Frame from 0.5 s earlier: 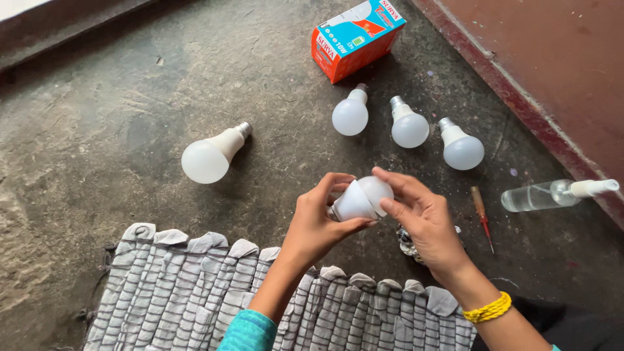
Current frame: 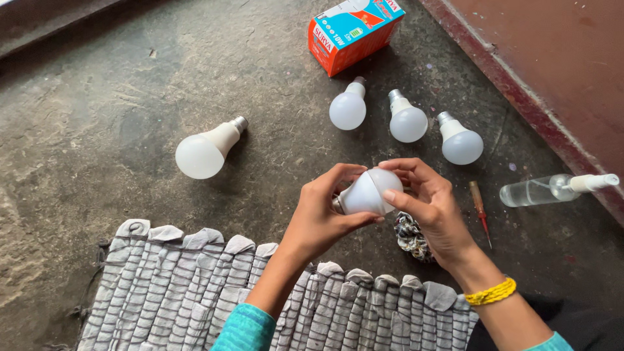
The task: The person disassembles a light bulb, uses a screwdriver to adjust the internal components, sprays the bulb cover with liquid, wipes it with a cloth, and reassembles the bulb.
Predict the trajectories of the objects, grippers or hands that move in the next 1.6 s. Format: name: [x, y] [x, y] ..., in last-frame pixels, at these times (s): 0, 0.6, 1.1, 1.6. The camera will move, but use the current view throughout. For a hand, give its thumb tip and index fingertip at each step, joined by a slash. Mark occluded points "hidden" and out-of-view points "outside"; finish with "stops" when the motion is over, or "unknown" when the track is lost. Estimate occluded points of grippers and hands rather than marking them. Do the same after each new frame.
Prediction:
white LED bulb with dome cover: [370, 193] [397, 169] [400, 169] [409, 191]
left hand: [381, 219]/[364, 170] [414, 167]/[389, 143] [399, 148]/[384, 129] [397, 163]/[397, 210]
right hand: [389, 194]/[381, 170] [424, 137]/[391, 143] [413, 129]/[393, 150] [416, 145]/[407, 160]

